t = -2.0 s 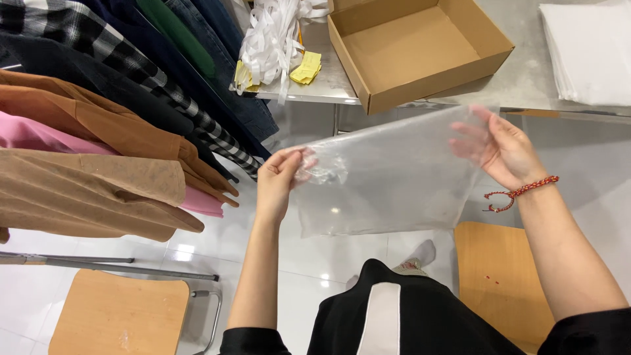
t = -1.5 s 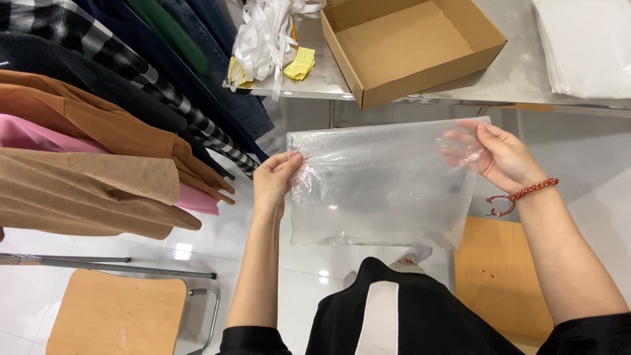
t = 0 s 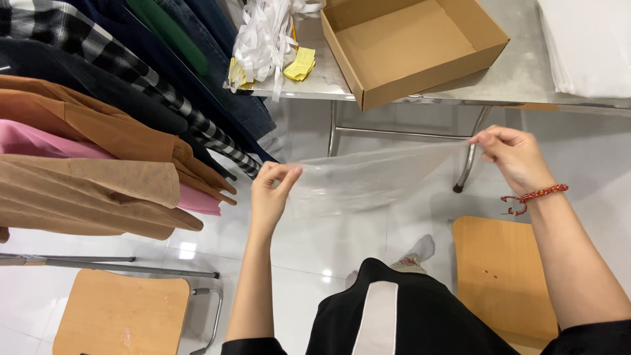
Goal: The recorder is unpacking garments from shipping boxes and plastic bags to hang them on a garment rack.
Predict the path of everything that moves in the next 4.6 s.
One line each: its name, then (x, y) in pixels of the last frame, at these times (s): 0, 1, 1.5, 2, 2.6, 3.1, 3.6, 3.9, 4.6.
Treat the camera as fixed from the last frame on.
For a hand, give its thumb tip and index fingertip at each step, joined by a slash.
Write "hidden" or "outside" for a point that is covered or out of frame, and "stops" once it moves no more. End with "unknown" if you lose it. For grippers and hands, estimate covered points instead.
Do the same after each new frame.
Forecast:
clear plastic bag: (370, 179) (327, 188) (337, 169) (359, 161) (380, 149) (365, 168) (354, 177) (358, 175) (369, 165)
left hand: (299, 171)/(299, 172) (244, 161)/(249, 162) (238, 150)/(246, 156) (279, 170)/(286, 177) (278, 166)/(300, 169) (286, 166)/(252, 130) (265, 162)/(269, 145) (269, 167)/(281, 156) (278, 154)/(281, 149)
right hand: (483, 136)/(476, 142) (414, 150)/(411, 148) (431, 123)/(425, 132) (454, 98)/(448, 111) (475, 83)/(468, 94) (482, 94)/(437, 119) (455, 112)/(428, 128) (458, 112)/(441, 118) (473, 107)/(460, 108)

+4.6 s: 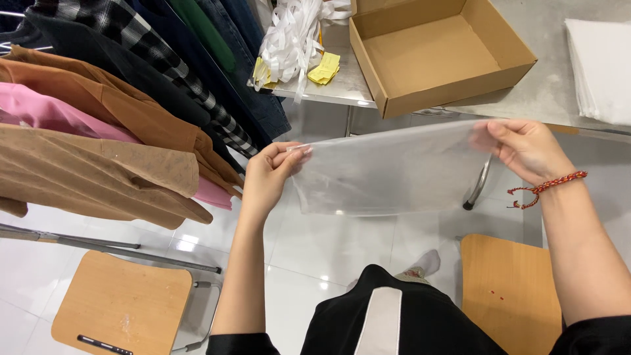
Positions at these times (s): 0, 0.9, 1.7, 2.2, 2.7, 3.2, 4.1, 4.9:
clear plastic bag: (386, 173) (456, 170) (610, 149) (612, 95) outside (630, 89) hidden hidden
brown cardboard mailer box: (438, 54) (438, 54) (438, 54) (438, 54) (438, 54) (438, 54) (438, 54) outside
left hand: (298, 153)/(301, 148) (359, 173)/(362, 173) (520, 108)/(519, 96) (550, 65)/(521, 74) (568, 91)/(545, 81) (562, 72)/(548, 72) outside outside
right hand: (494, 125)/(481, 125) (541, 157)/(566, 119) outside outside outside (581, 82)/(590, 76) outside outside

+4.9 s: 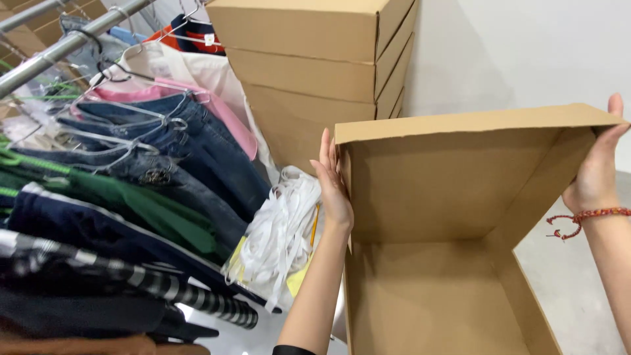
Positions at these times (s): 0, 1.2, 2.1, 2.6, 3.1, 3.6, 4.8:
brown cardboard mailer box: (449, 232) (453, 310) outside outside outside outside outside
left hand: (311, 162)/(329, 130) outside outside outside outside outside/(385, 348) outside
right hand: (627, 130)/(618, 98) outside outside outside outside outside outside

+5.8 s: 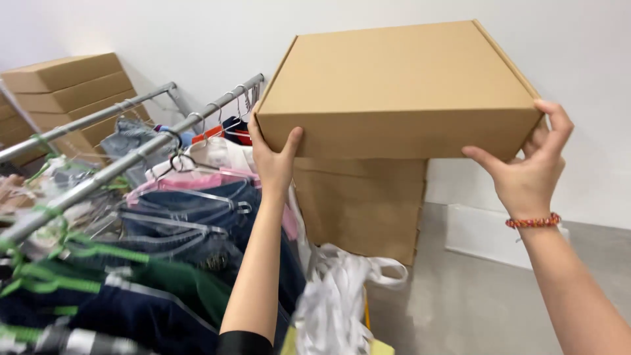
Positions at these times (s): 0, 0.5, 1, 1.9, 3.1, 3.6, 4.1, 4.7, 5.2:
brown cardboard mailer box: (394, 94) (378, 78) (371, 81) (354, 75) hidden hidden hidden hidden hidden
stack of clear plastic bags: outside outside outside outside outside outside outside (522, 254) (519, 246)
left hand: (300, 132)/(259, 107) (306, 93)/(271, 74) (345, 117)/(336, 95) (381, 189)/(365, 162) outside outside outside (487, 210)/(496, 203) (464, 234)/(444, 231)
right hand: (465, 154)/(538, 105) (415, 104)/(450, 66) (433, 108)/(444, 103) (445, 211)/(476, 191) outside outside outside (560, 286)/(563, 290) (535, 272)/(539, 277)

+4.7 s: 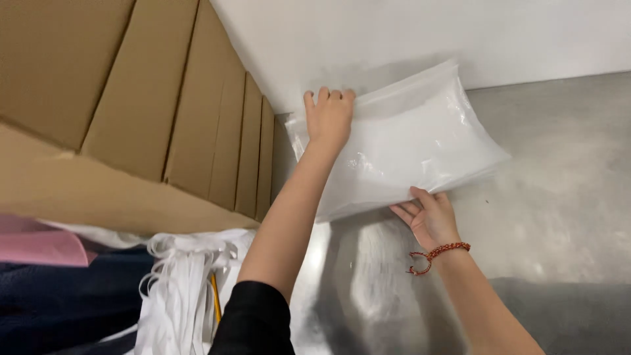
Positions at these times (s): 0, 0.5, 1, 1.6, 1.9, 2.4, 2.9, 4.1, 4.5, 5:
stack of clear plastic bags: (396, 143) (389, 126) (372, 125) (372, 130) (372, 145) (372, 145) (372, 145) (372, 145) (372, 145) hidden
left hand: (338, 113)/(347, 100) (318, 154)/(303, 151) (327, 184)/(301, 148) (321, 189)/(285, 166) (331, 211)/(319, 192) (342, 309)/(337, 294) outside outside outside outside
right hand: (415, 189)/(423, 187) (401, 169)/(410, 169) (462, 159)/(470, 168) (449, 167)/(466, 162) (446, 197)/(456, 182) (477, 306)/(488, 276) outside outside outside outside

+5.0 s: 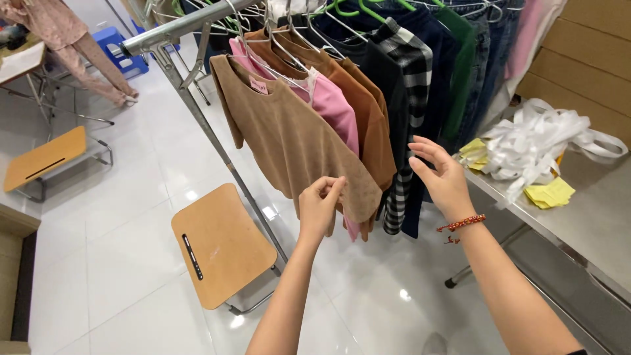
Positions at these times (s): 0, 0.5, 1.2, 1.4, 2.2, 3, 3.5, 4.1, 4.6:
brown long-sleeved top: (373, 113) (373, 113) (348, 124) (349, 126) (364, 139) (388, 156) (412, 159) (410, 154) (399, 154)
left hand: (344, 182)/(345, 186) (406, 84)/(382, 63) (356, 75)/(334, 74) (363, 76)/(344, 88) (374, 96)/(374, 102) (378, 93)/(356, 76) (404, 111)/(392, 96) (397, 116)/(395, 110) (387, 107)/(384, 101)
right hand: (411, 160)/(412, 145) (385, 79)/(378, 72) (365, 112)/(363, 103) (363, 110)/(363, 106) (371, 112)/(370, 106) (402, 107)/(385, 98) (417, 88)/(402, 81) (427, 86)/(412, 80) (397, 102)/(390, 101)

